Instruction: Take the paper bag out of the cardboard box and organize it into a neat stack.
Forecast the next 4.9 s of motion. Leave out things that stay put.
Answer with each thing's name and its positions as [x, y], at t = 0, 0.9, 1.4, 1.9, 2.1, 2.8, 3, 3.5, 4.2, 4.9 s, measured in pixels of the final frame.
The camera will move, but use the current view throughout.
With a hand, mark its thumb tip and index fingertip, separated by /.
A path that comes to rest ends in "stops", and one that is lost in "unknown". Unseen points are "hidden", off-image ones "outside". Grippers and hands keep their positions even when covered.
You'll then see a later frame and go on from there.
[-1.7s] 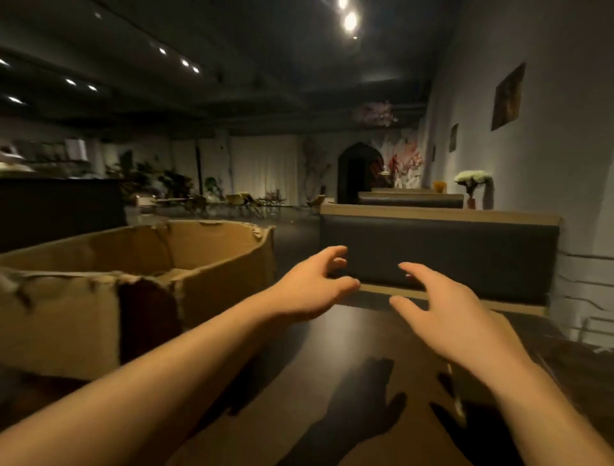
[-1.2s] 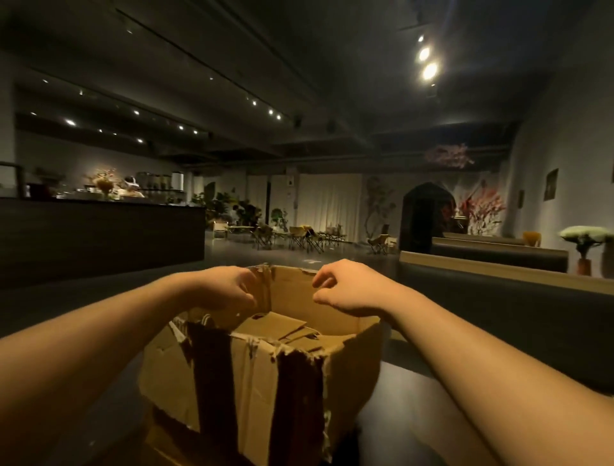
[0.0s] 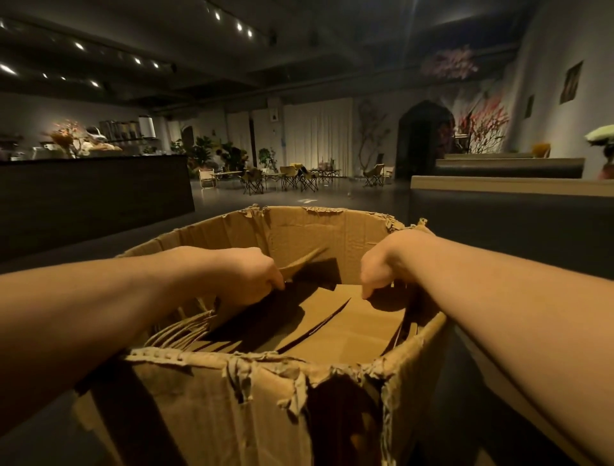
bunch of brown paper bags: [293, 312] [291, 299] [287, 301] [293, 296] [295, 289] [288, 281] [288, 243] [264, 100] hidden outside
left hand: [269, 279]/[293, 287] [274, 276]/[303, 264] [276, 276]/[303, 264] [266, 270]/[300, 262] [269, 262]/[301, 249] [285, 254]/[280, 256] [279, 211]/[275, 209] [240, 70]/[238, 73] outside [550, 434]/[567, 445]
right hand: [360, 291]/[368, 289] [358, 279]/[371, 273] [358, 277]/[370, 276] [347, 270]/[347, 273] [355, 249]/[353, 247] [306, 242]/[290, 229] [315, 249]/[311, 247] [303, 141]/[301, 152] outside outside

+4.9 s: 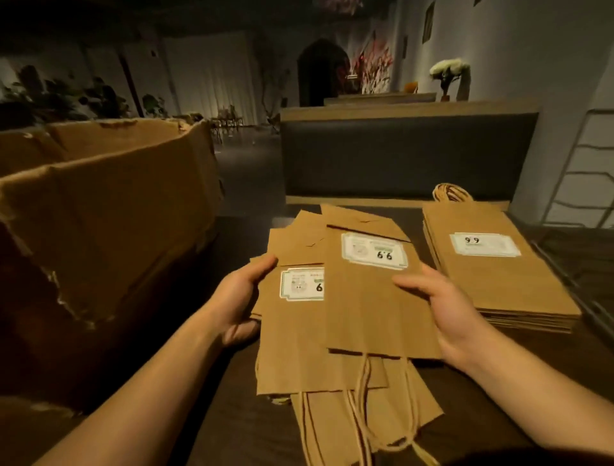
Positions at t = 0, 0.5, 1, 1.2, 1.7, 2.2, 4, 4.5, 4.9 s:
bunch of brown paper bags: [345, 307] [352, 313] [350, 307] [352, 314] [339, 313] [346, 260] [351, 288] [358, 275] [360, 302]
left hand: [280, 259]/[297, 266] [294, 266]/[305, 256] [282, 263]/[295, 253] [282, 258]/[297, 252] [280, 251]/[285, 241] [293, 273]/[292, 246] [283, 224]/[327, 267] [293, 268]/[301, 260] [314, 263]/[321, 260]
right hand: [389, 277]/[377, 258] [379, 285]/[366, 271] [412, 254]/[389, 245] [412, 257]/[388, 253] [366, 290]/[349, 276] [410, 260]/[395, 236] [404, 267]/[382, 247] [424, 255]/[399, 244] [394, 274]/[370, 260]

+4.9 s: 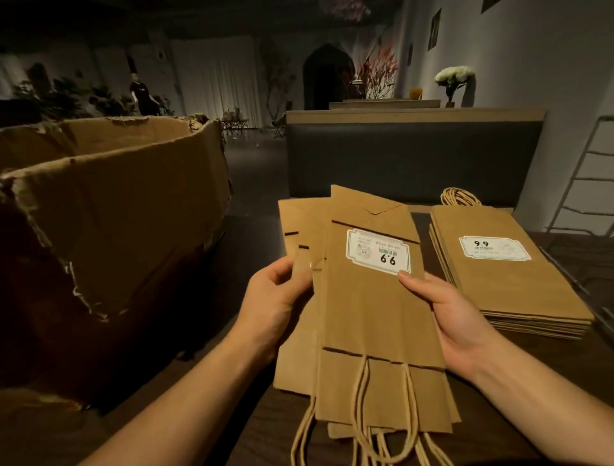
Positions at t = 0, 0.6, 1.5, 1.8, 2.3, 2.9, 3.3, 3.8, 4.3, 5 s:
bunch of brown paper bags: [365, 303] [368, 276] [334, 310] [379, 219] [369, 221] [357, 224] [349, 230] [362, 225] [356, 213] [344, 202]
left hand: [319, 263]/[326, 261] [287, 262]/[288, 280] [311, 278]/[318, 253] [307, 230]/[330, 235] unknown
right hand: [398, 276]/[375, 262] [428, 252]/[391, 248] [364, 306]/[355, 264] [391, 237]/[394, 233] unknown

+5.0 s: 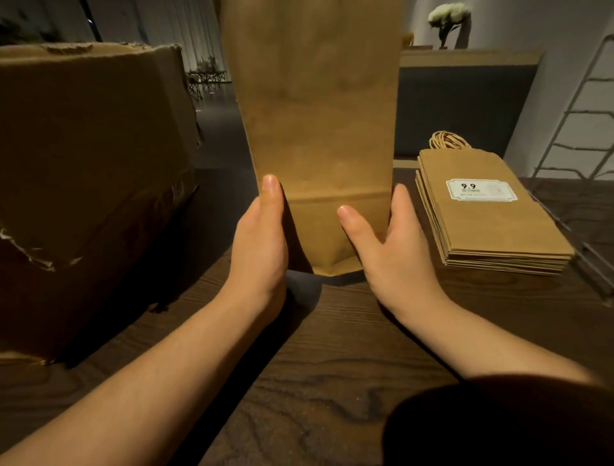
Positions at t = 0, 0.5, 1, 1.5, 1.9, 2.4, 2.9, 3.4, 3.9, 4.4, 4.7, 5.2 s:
stack of brown paper bags: [487, 208] [487, 208] [487, 208] [487, 208] [487, 208] [487, 208] [487, 208] [487, 208] [487, 208] [487, 208] [490, 227] [433, 189]
bunch of brown paper bags: [321, 135] [339, 113] [349, 139] [348, 135] [269, 130] [329, 148] [339, 154] [331, 163] [462, 155] [489, 193] [492, 193] [440, 171]
left hand: [273, 176]/[308, 182] [281, 176]/[303, 184] [298, 182]/[324, 192] [307, 197]/[267, 169] [307, 194]/[303, 164] [316, 220]/[305, 186] [320, 223]/[311, 186] [324, 225]/[310, 183] [458, 172]/[429, 148] [478, 202]/[464, 198] [485, 189]/[465, 199] [427, 175]/[414, 169]
right hand: [340, 206]/[356, 190] [347, 187]/[356, 181] [342, 197]/[348, 201] [357, 194]/[360, 181] [303, 259]/[300, 226] [346, 222]/[354, 193] [345, 218]/[347, 223] [347, 220]/[351, 194] [479, 142]/[487, 120] [505, 193]/[505, 182] [511, 189]/[507, 182] [446, 166]/[441, 180]

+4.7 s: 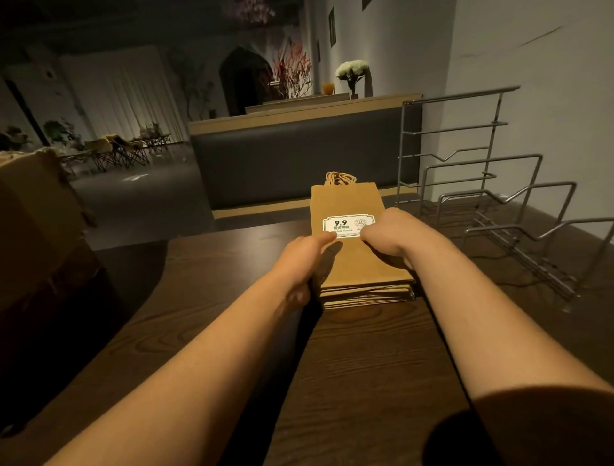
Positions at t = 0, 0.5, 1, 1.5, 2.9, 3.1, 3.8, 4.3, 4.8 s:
stack of brown paper bags: [359, 264] [294, 242] [226, 225] [221, 225] [223, 220] [225, 200] [216, 226] [211, 216] [220, 224]
bunch of brown paper bags: [354, 233] [297, 226] [234, 230] [232, 231] [234, 232] [235, 198] [230, 230] [226, 217] [232, 224]
left hand: [341, 234]/[336, 242] [283, 233]/[280, 226] [230, 269]/[229, 242] [225, 262]/[223, 238] [241, 290]/[239, 277] [235, 278]/[231, 239] [215, 255]/[208, 220] [209, 238]/[210, 218] [221, 261]/[226, 238]
right hand: [366, 228]/[369, 221] [294, 223]/[307, 231] [226, 274]/[258, 241] [226, 279]/[244, 243] [251, 298]/[257, 253] [255, 289]/[258, 285] [227, 254]/[239, 250] [208, 230]/[246, 233] [217, 254]/[260, 245]

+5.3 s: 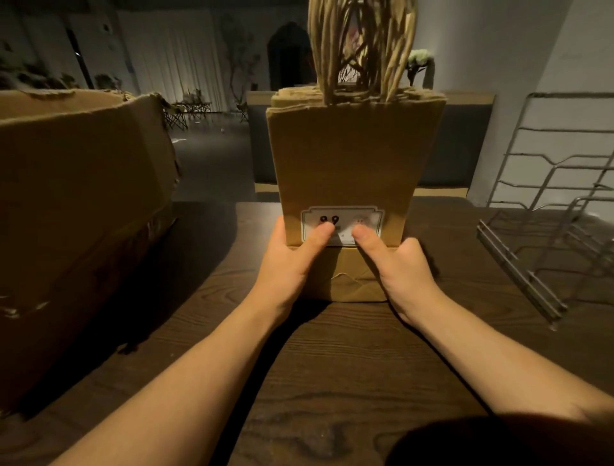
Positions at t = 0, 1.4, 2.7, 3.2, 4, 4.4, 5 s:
stack of brown paper bags: [347, 194] [352, 189] [455, 257] [460, 253] [441, 105] hidden hidden
bunch of brown paper bags: [347, 202] [352, 192] [451, 238] [457, 234] [442, 97] hidden hidden
left hand: [331, 222]/[320, 202] [348, 240]/[327, 210] [423, 241]/[392, 242] [430, 231]/[395, 225] outside outside outside
right hand: [346, 225]/[346, 237] [351, 214]/[373, 222] [448, 230]/[470, 221] [449, 229]/[470, 212] outside outside/[7, 141] [93, 187]/[121, 187]

